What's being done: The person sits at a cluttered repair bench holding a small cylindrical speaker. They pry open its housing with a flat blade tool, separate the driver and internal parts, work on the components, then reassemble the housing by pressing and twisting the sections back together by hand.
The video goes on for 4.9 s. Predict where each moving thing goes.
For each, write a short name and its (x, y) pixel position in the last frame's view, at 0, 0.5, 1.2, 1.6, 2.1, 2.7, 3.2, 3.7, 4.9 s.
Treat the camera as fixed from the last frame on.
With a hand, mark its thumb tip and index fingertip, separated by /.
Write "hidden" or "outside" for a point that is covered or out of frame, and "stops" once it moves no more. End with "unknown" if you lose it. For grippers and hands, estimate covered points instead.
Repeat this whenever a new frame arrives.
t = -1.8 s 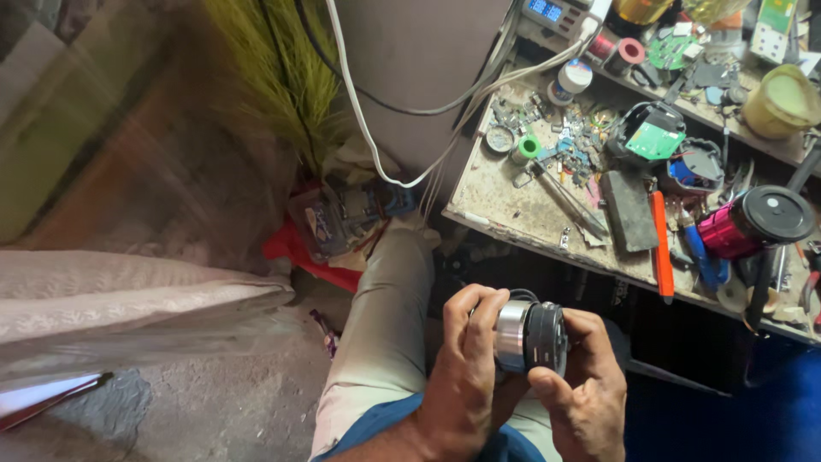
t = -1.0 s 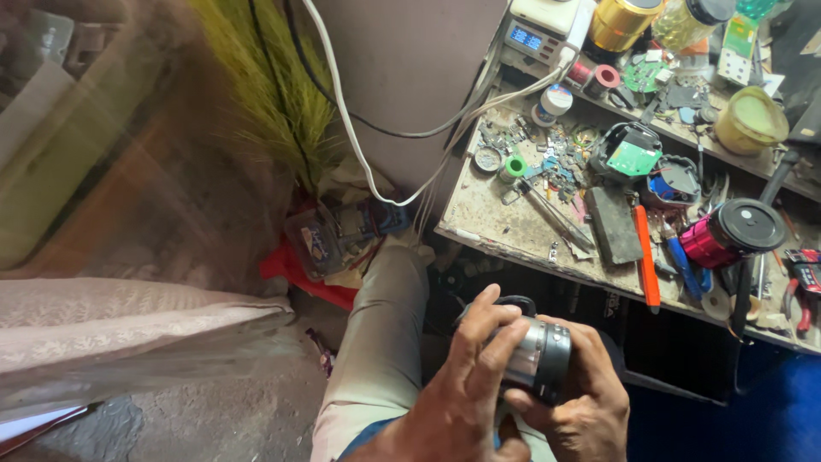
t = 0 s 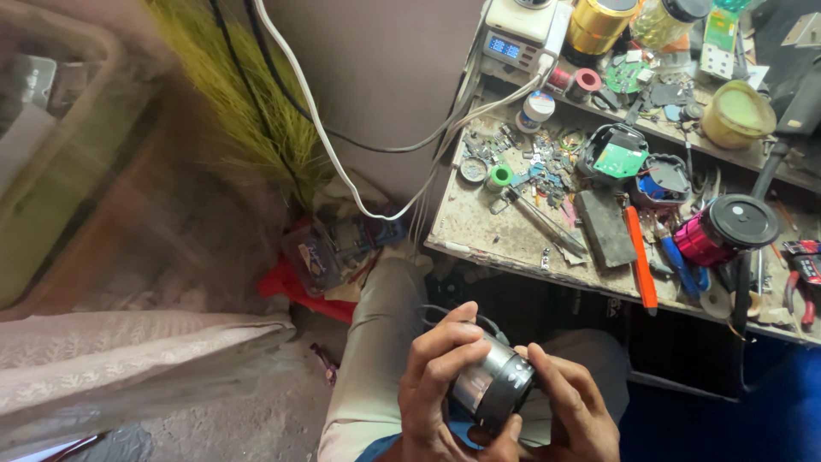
silver cylindrical speaker shell: (482, 376) (478, 364) (485, 362) (477, 372) (485, 364) (493, 374) (522, 426) (510, 386) (513, 368)
black round speaker base: (505, 397) (507, 403) (512, 403) (488, 427) (485, 411) (492, 423) (500, 429) (508, 435) (513, 339)
left hand: (511, 407)/(481, 348) (509, 406)/(454, 322) (513, 411)/(459, 319) (496, 455)/(461, 330) (489, 447)/(475, 325) (492, 452)/(484, 333) (480, 452)/(507, 384) (469, 431)/(489, 344) (513, 409)/(564, 327)
right hand: (493, 426)/(533, 353) (493, 416)/(540, 360) (485, 412)/(548, 363) outside/(551, 325) (493, 442)/(493, 333) (493, 455)/(504, 339) (506, 449)/(558, 387) (502, 456)/(528, 348) (522, 364)/(494, 318)

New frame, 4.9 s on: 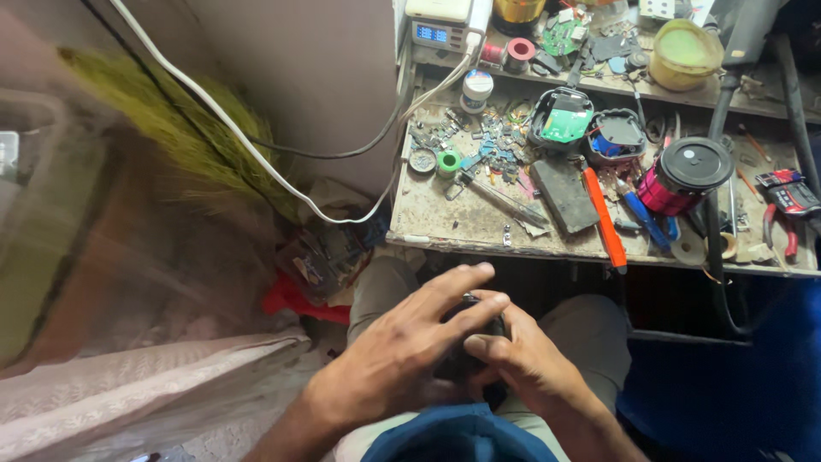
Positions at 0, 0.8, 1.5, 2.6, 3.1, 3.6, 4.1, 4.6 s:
silver cylindrical speaker shell: (472, 349) (492, 277) (516, 275) (520, 288) (505, 280) (496, 290) (474, 316) (467, 330)
black round speaker base: (470, 321) (471, 226) (486, 246) (480, 270) (476, 252) (476, 255) (457, 279) (446, 290)
left hand: (470, 388)/(499, 304) (507, 274)/(509, 182) (507, 291)/(540, 195) (529, 341)/(536, 224) (510, 331)/(506, 198) (519, 333)/(486, 229) (505, 358)/(465, 249) (488, 361)/(447, 272)
right hand: (482, 344)/(463, 302) (490, 306)/(477, 238) (531, 311)/(494, 233) (528, 322)/(503, 243) (534, 297)/(488, 250) (541, 290)/(486, 284) (518, 317)/(470, 311) (510, 341)/(468, 323)

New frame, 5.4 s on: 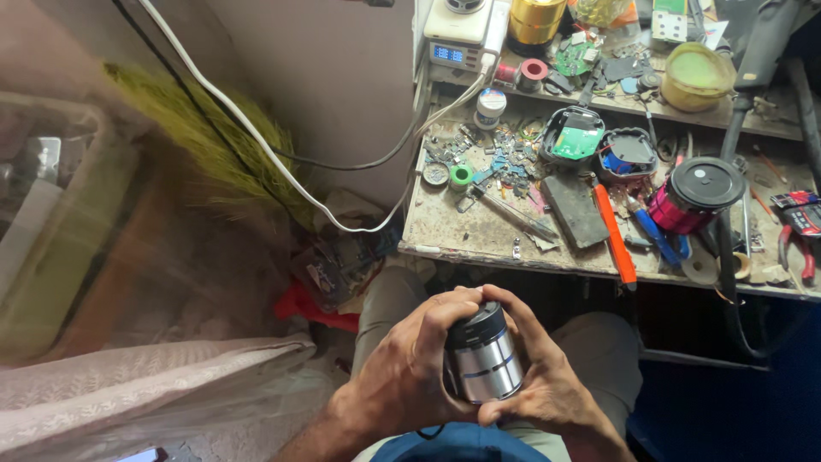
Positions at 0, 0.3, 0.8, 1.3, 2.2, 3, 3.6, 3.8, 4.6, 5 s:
silver cylindrical speaker shell: (488, 368) (490, 373) (490, 336) (508, 349) (498, 364) (510, 358) (518, 347) (503, 327) (503, 248) (500, 242)
black round speaker base: (475, 326) (476, 329) (459, 316) (470, 344) (461, 364) (471, 358) (483, 332) (498, 303) (496, 207) (503, 201)
left hand: (501, 404)/(470, 305) (505, 402)/(475, 308) (491, 345)/(454, 302) (490, 386)/(467, 315) (492, 402)/(471, 326) (487, 400)/(475, 318) (506, 376)/(492, 302) (514, 344)/(498, 283) (512, 238)/(487, 194) (522, 230)/(489, 183)
right hand: (489, 420)/(487, 290) (493, 433)/(490, 291) (469, 381)/(483, 304) (508, 390)/(501, 311) (510, 400)/(492, 331) (525, 372)/(498, 329) (529, 355)/(482, 322) (528, 324)/(483, 322) (528, 234)/(520, 217) (496, 260)/(520, 218)

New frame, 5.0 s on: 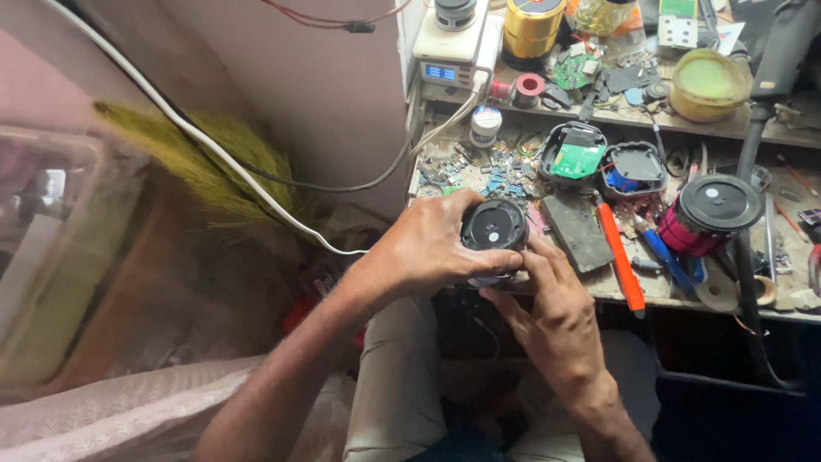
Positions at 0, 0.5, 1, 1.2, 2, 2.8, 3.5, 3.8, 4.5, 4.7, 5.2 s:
silver cylindrical speaker shell: (491, 272) (507, 262) (507, 268) (508, 266) (511, 240) (503, 243) stops
black round speaker base: (494, 228) (496, 230) (495, 235) (496, 234) (486, 268) (456, 262) (454, 259) (455, 261) (455, 259) (457, 258) (468, 254)
left hand: (512, 262)/(480, 208) (511, 265)/(486, 210) (515, 272)/(491, 220) (512, 269)/(488, 211) (480, 298)/(492, 223) (498, 278)/(462, 212) (498, 273)/(464, 202) (494, 275)/(461, 204) (497, 273)/(465, 203) (502, 271)/(471, 205) (501, 271)/(484, 195)
right hand: (488, 290)/(512, 247) (497, 284)/(513, 248) (496, 279)/(513, 244) (533, 285)/(546, 241) (508, 287)/(514, 203) (511, 286)/(521, 226) (502, 269)/(496, 226) (491, 267)/(496, 222) (510, 262)/(506, 225) (520, 262)/(512, 228) (500, 263)/(502, 223)

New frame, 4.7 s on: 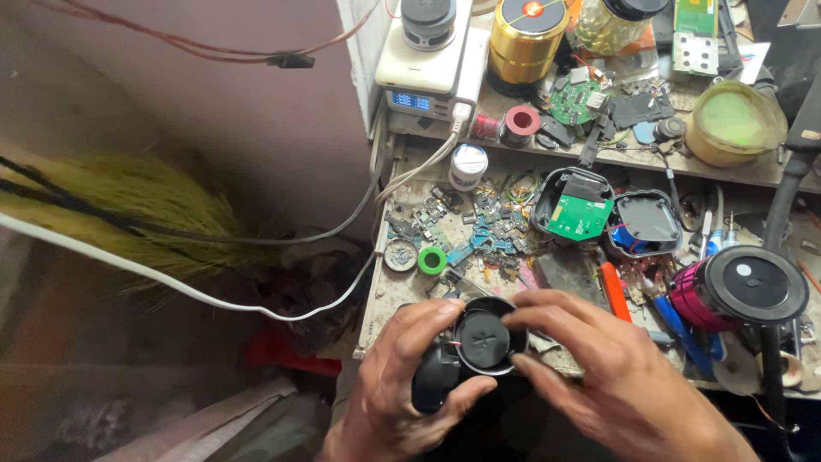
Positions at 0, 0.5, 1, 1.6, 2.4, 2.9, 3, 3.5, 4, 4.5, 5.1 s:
silver cylindrical speaker shell: (489, 336) (489, 344) (490, 346) (493, 350) (501, 340) (506, 340) (506, 341) (514, 341) (513, 342) (499, 354) (491, 354)
black round speaker base: (435, 373) (449, 373) (447, 372) (446, 371) (447, 366) (444, 372) (447, 369) (447, 348) (457, 351) (465, 327) (439, 335)
round speaker driver: (484, 339) (486, 337) (485, 338) (487, 341) (493, 339) (496, 341) (497, 342) (504, 345) (503, 344) (494, 344) (484, 343)
left hand: (492, 380)/(452, 310) (491, 384)/(469, 301) (485, 387)/(467, 300) (483, 385)/(469, 295) (487, 380)/(478, 292) (481, 376)/(475, 299) (472, 375)/(479, 296) (491, 381)/(471, 269) (509, 377)/(468, 256) (507, 334)/(473, 228) (459, 326)/(447, 241)
right hand: (514, 369)/(503, 322) (488, 359)/(490, 305) (492, 356)/(496, 313) (489, 369)/(487, 310) (493, 365)/(492, 313) (562, 344)/(551, 301) (531, 391)/(536, 301) (477, 370)/(480, 331) (471, 354)/(476, 328) (491, 332)/(496, 312) (469, 392)/(487, 310)

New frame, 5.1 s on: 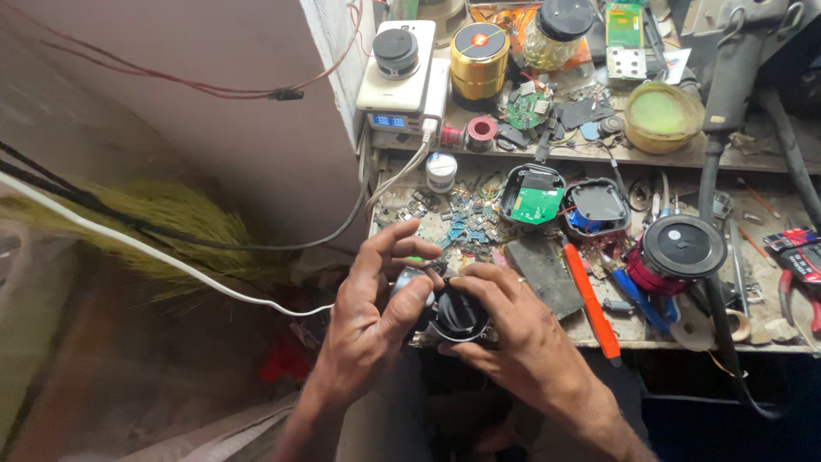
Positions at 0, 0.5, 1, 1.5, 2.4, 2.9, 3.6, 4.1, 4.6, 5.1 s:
black round speaker base: (410, 295) (402, 312) (396, 316) (398, 315) (414, 322) (413, 321) (406, 317) (416, 322) (401, 314) (350, 331)
round speaker driver: (457, 311) (456, 309) (453, 301) (448, 302) (462, 299) (463, 300) (466, 310) (470, 298) (466, 292) (370, 292)
left hand: (424, 284)/(413, 223) (409, 312)/(400, 240) (401, 315)/(388, 244) (407, 314)/(394, 243) (398, 296)/(406, 240) (389, 284)/(411, 240) (379, 285)/(407, 242) (391, 299)/(411, 255) (446, 325)/(424, 245) (347, 298)/(365, 262)
right hand: (448, 355)/(456, 281) (449, 341)/(464, 285) (449, 322)/(465, 296) (464, 305)/(469, 298) (478, 309)/(468, 292) (471, 298)/(473, 282) (467, 331)/(465, 297) (469, 312)/(468, 278) (467, 298)/(487, 253) (465, 349)/(511, 244)

